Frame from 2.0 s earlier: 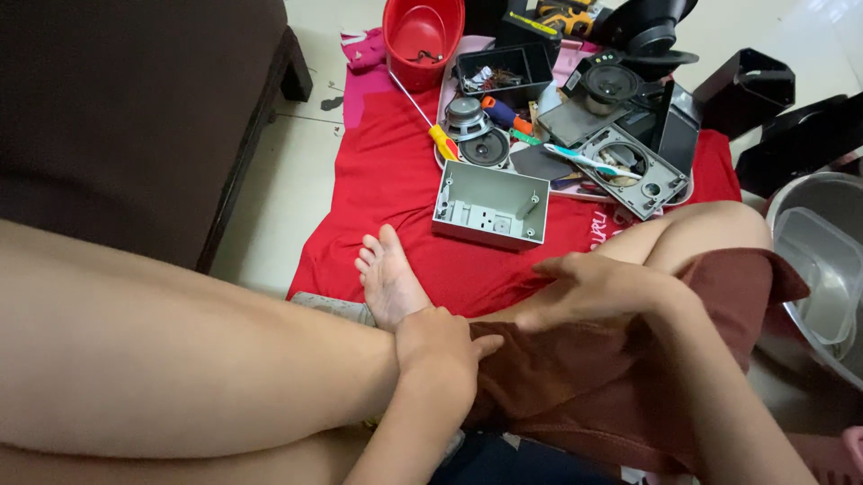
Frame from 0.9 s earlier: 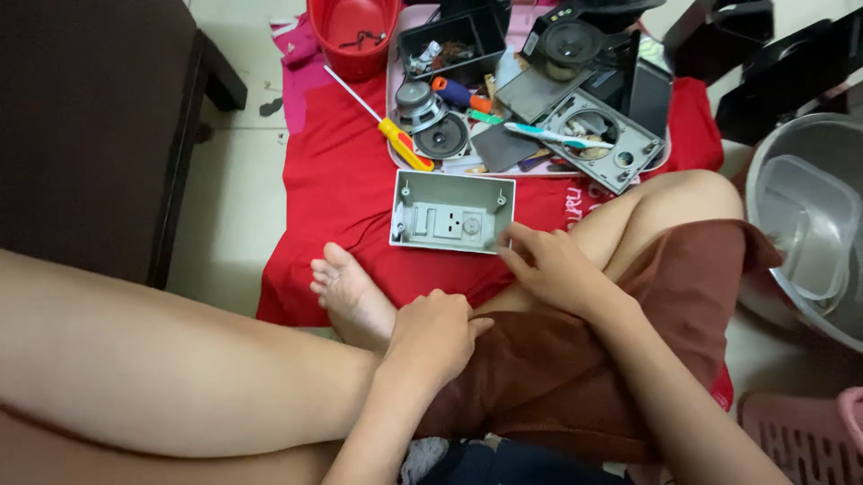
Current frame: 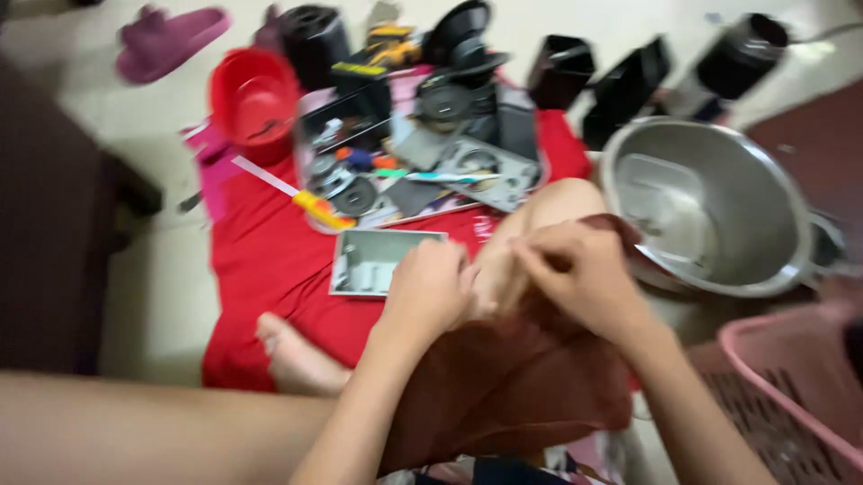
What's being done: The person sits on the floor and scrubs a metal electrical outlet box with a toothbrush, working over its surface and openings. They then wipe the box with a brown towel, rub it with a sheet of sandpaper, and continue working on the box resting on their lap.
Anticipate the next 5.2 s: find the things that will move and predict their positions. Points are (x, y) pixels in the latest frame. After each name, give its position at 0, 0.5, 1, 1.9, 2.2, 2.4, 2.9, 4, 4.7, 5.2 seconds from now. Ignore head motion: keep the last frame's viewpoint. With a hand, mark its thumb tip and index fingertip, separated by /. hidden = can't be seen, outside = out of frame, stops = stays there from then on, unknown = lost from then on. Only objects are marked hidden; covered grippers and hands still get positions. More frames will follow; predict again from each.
large sandpaper sheet with yellow backing: hidden hidden hidden outside outside outside outside (412, 179) (398, 161) (407, 204)
left hand: (473, 273)/(459, 279) (648, 249)/(639, 238) (641, 245)/(635, 226) (638, 237)/(628, 227) (641, 237)/(630, 227) (639, 238)/(631, 229) (632, 233)/(631, 233) (384, 201)/(386, 186) (375, 206)/(375, 178) (339, 178)/(381, 182)

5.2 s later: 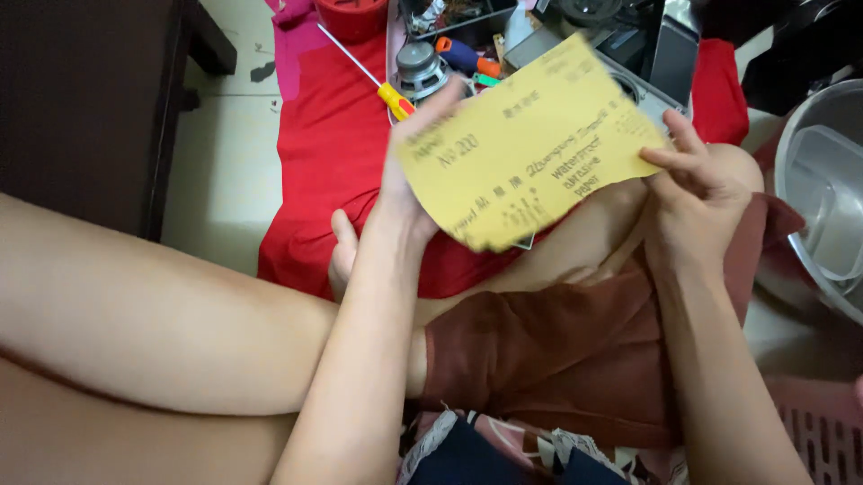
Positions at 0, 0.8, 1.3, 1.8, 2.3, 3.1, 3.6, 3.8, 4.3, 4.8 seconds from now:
large sandpaper sheet with yellow backing: (529, 145) (550, 211) (540, 237) (527, 233) (486, 174) outside outside stops
small yellow-backed sandpaper piece: hidden hidden hidden hidden (742, 157) (685, 181) (599, 172) (565, 104) (521, 132) (518, 152)
left hand: (448, 88)/(497, 106) (519, 94)/(524, 37) (623, 106)/(615, 110) (610, 102)/(606, 103) (511, 53)/(518, 48) (468, 45)/(446, 59) (580, 181)/(581, 178) (555, 125)/(548, 125) (533, 128)/(518, 135) (535, 139)/(522, 139)
right hand: (649, 172)/(651, 155) (649, 146)/(653, 113) (658, 121)/(646, 124) (642, 104)/(637, 105) (798, 132)/(799, 122) (730, 152)/(729, 158) (609, 131)/(619, 124) (573, 143)/(571, 142) (566, 154)/(559, 153) (556, 154)/(560, 155)

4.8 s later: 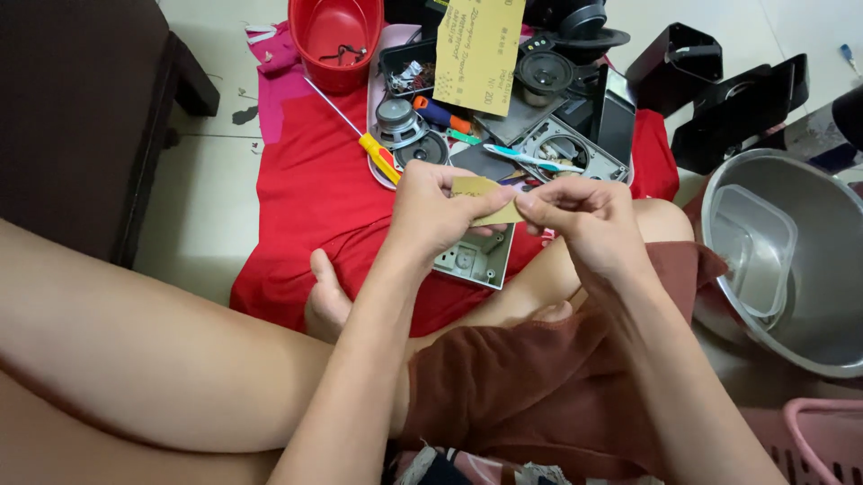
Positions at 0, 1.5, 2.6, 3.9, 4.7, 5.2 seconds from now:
small yellow-backed sandpaper piece: (487, 201) (369, 145) (381, 164) (397, 158) (398, 156) (404, 160)
tiny sandpaper scrap: hidden (705, 209) (375, 44) hidden hidden hidden
left hand: (502, 190)/(490, 189) (382, 130)/(373, 131) (395, 158)/(385, 155) (402, 157)/(396, 152) (399, 153)/(398, 150) (407, 159)/(404, 155)
right hand: (520, 203)/(524, 204) (724, 205)/(719, 198) (378, 50)/(376, 44) (380, 29)/(380, 31) (403, 49)/(408, 36) (410, 41)/(416, 38)

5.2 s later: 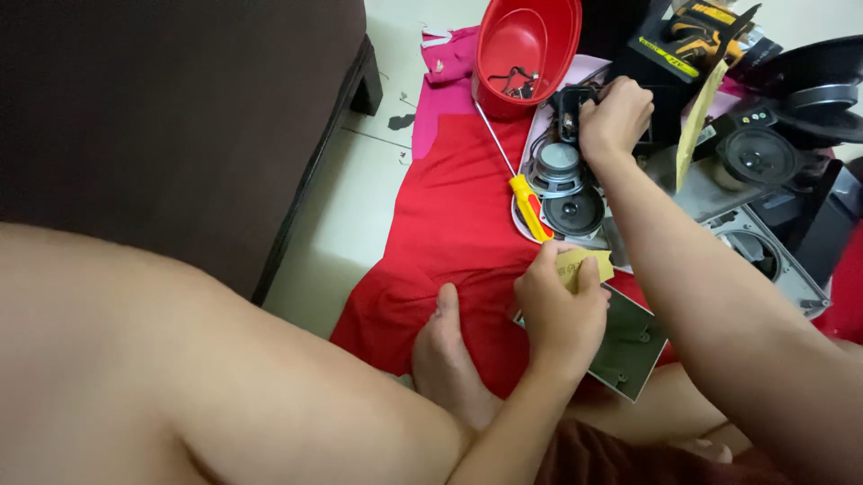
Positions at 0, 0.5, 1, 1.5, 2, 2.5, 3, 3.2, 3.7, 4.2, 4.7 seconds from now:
large sandpaper sheet with yellow backing: (700, 115) (700, 115) (700, 115) (703, 115) outside outside outside stops
small yellow-backed sandpaper piece: (584, 265) (583, 270) (581, 271) (575, 273) (558, 284) (570, 293) (604, 311) (618, 328) (618, 390) (585, 402) hidden
left hand: (590, 267)/(585, 258) (591, 269)/(584, 260) (588, 273)/(581, 263) (580, 267)/(570, 257) (565, 282)/(554, 273) (580, 295)/(557, 281) (576, 282)/(580, 276) (591, 292)/(590, 291) (543, 336)/(535, 321) (537, 329)/(541, 329) (548, 336)/(537, 326)
right hand: (597, 105)/(604, 104) (603, 98)/(598, 86) (566, 86)/(570, 53) (695, 153)/(671, 146) outside outside (654, 374)/(632, 348) (665, 364)/(645, 355) (613, 390)/(606, 370) (560, 410)/(562, 401) (570, 403)/(560, 348)

